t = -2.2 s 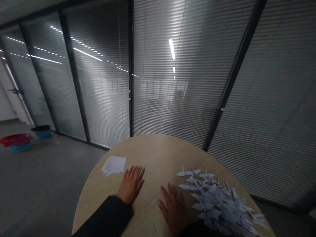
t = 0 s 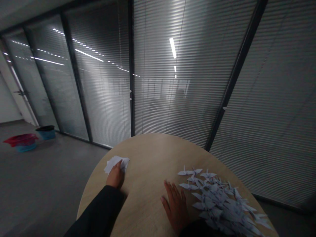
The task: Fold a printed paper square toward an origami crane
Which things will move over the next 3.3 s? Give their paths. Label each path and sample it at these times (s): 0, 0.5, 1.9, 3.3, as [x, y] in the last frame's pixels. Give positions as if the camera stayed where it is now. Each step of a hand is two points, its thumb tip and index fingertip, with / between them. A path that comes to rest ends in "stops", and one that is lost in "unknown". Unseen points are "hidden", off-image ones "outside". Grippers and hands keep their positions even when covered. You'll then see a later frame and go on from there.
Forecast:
printed paper square: [120, 163] [121, 156] [160, 181] [163, 191]
left hand: [120, 170]/[122, 161] [119, 163]/[119, 158] [150, 174]/[155, 176] [164, 191]/[165, 188]
right hand: [163, 197]/[164, 183] [162, 197]/[163, 183] [163, 196]/[159, 197] [169, 187]/[172, 186]

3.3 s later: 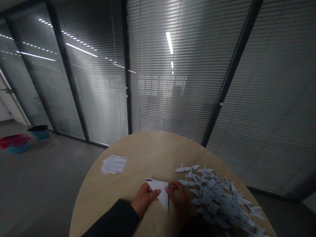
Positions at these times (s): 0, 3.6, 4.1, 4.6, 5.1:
left hand: [162, 191]/[163, 188] [151, 175]/[150, 186] [147, 173]/[145, 187] [151, 176]/[152, 188] [158, 181]/[157, 194]

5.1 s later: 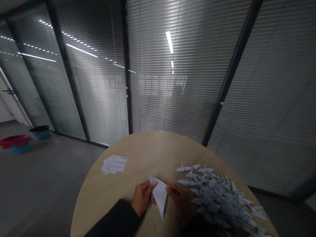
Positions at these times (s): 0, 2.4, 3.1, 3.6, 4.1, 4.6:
printed paper square: [160, 194] [164, 185] [166, 183] [165, 182] [162, 187] [161, 182]
left hand: [158, 181]/[157, 194] [166, 199]/[168, 210] [169, 202]/[167, 209] [168, 197]/[165, 204] [162, 187]/[161, 193] [161, 185]/[161, 189]

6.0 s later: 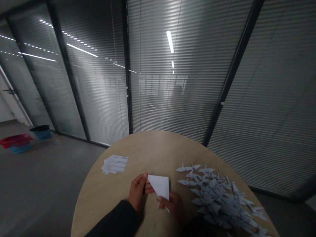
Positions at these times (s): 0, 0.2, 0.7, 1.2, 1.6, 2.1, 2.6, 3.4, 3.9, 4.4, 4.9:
printed paper square: [161, 186] [162, 186] [166, 189] [156, 179] [144, 170] [156, 178] [155, 179] [153, 180] [157, 186] [163, 191] [164, 192]
left hand: [150, 174]/[151, 178] [156, 179]/[155, 182] [163, 187]/[157, 194] [154, 177]/[150, 185] [143, 168]/[139, 177] [153, 176]/[149, 183] [144, 169]/[144, 173] [151, 175]/[150, 178] [160, 190]/[159, 188] [164, 193]/[165, 196] [167, 200]/[166, 197]
right hand: [159, 197]/[158, 203] [159, 195]/[159, 201] [159, 195]/[160, 198] [159, 195]/[160, 203] [161, 193]/[162, 204] [160, 194]/[161, 202] [159, 196]/[160, 207] [167, 191]/[163, 182] [160, 196]/[159, 200] [165, 188]/[167, 193] [165, 189]/[167, 194]

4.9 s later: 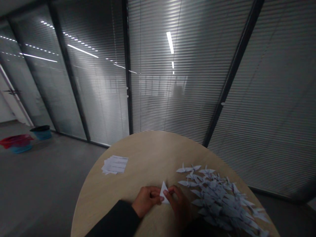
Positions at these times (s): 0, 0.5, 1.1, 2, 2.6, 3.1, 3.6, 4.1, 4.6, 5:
printed paper square: [164, 193] [168, 205] [168, 204] [160, 190] [160, 194] [159, 194] [160, 197] [160, 197] [159, 197] [163, 189]
left hand: [167, 200]/[166, 198] [167, 206]/[167, 205] [165, 205]/[168, 203] [157, 186]/[157, 182] [158, 188]/[158, 186] [159, 186]/[160, 190] [160, 187]/[162, 194] [160, 188]/[161, 195] [160, 188]/[162, 195] [158, 184]/[157, 191]
right hand: [165, 190]/[167, 195] [167, 189]/[165, 191] [167, 189]/[166, 191] [170, 186]/[168, 186] [168, 188]/[166, 188] unknown

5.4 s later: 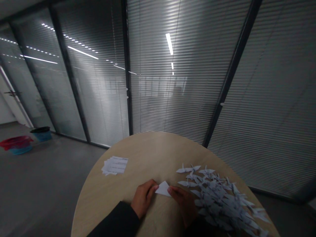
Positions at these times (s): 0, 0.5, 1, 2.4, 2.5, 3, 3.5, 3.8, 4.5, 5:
printed paper square: [163, 189] [163, 189] [161, 192] [166, 198] [167, 199] [169, 199] [170, 195] [165, 191] [160, 184] [158, 187]
left hand: [157, 185]/[157, 193] [157, 186]/[155, 193] [159, 186]/[159, 193] [157, 187]/[157, 198] [158, 188]/[157, 198] [164, 200]/[166, 191] [161, 192]/[165, 191] [159, 186]/[161, 192] [158, 184]/[156, 190] [159, 184]/[156, 191]
right hand: [168, 188]/[166, 189] [168, 188]/[166, 189] [165, 190]/[163, 191] [168, 187]/[165, 190] [168, 188]/[165, 190] [170, 186]/[166, 189] [175, 184]/[167, 183] [171, 187]/[167, 181] [166, 194]/[163, 191] [161, 198]/[161, 191]

